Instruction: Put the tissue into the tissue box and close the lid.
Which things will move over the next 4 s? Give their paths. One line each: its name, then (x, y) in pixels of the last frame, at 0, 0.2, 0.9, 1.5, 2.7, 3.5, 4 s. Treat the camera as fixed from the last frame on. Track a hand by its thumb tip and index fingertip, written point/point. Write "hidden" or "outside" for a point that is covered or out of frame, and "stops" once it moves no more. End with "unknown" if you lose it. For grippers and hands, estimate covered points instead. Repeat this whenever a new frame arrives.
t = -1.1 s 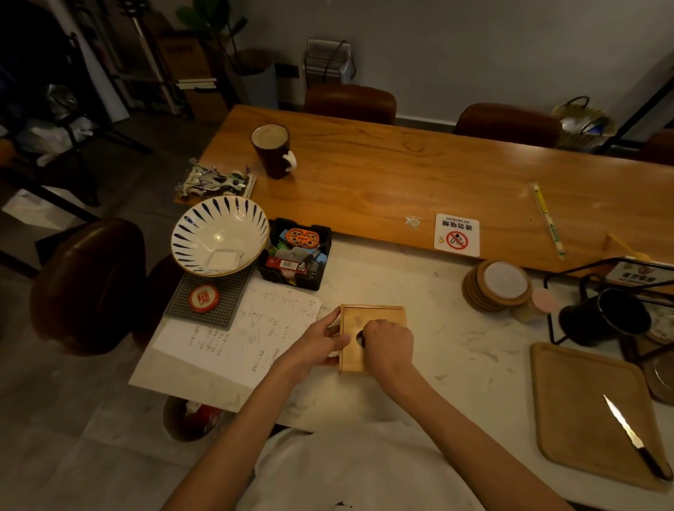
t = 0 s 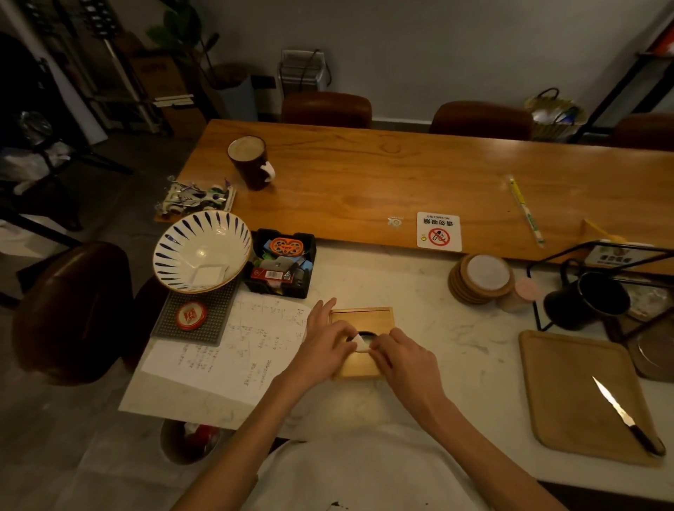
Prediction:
left hand: (355, 341)/(356, 337) (357, 335)/(357, 334) (351, 334)/(353, 334) (352, 335)/(355, 335) (354, 336)/(350, 336) (356, 325)/(353, 329) (354, 325)/(354, 328)
right hand: (374, 355)/(376, 354) (368, 346)/(372, 326) (368, 342)/(369, 332) (372, 340)/(374, 337) (375, 334)/(374, 333) (371, 323)/(368, 321) (370, 326)/(370, 325)

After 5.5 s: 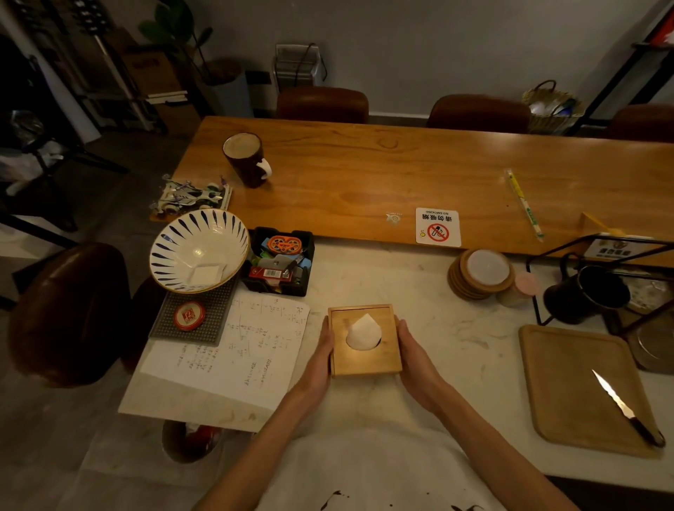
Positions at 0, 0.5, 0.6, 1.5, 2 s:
wooden tissue box: (364, 340) (377, 327) (379, 315) (382, 260) (381, 259)
white tissue: (364, 333) (377, 321) (380, 309) (382, 252) (382, 251)
left hand: (337, 325)/(338, 317) (350, 306)/(352, 302) (353, 294)/(355, 292) (369, 270)/(353, 240) (370, 273)/(349, 243)
right hand: (400, 320)/(372, 322) (413, 312)/(386, 309) (416, 301)/(389, 298) (395, 273)/(411, 251) (399, 272)/(414, 255)

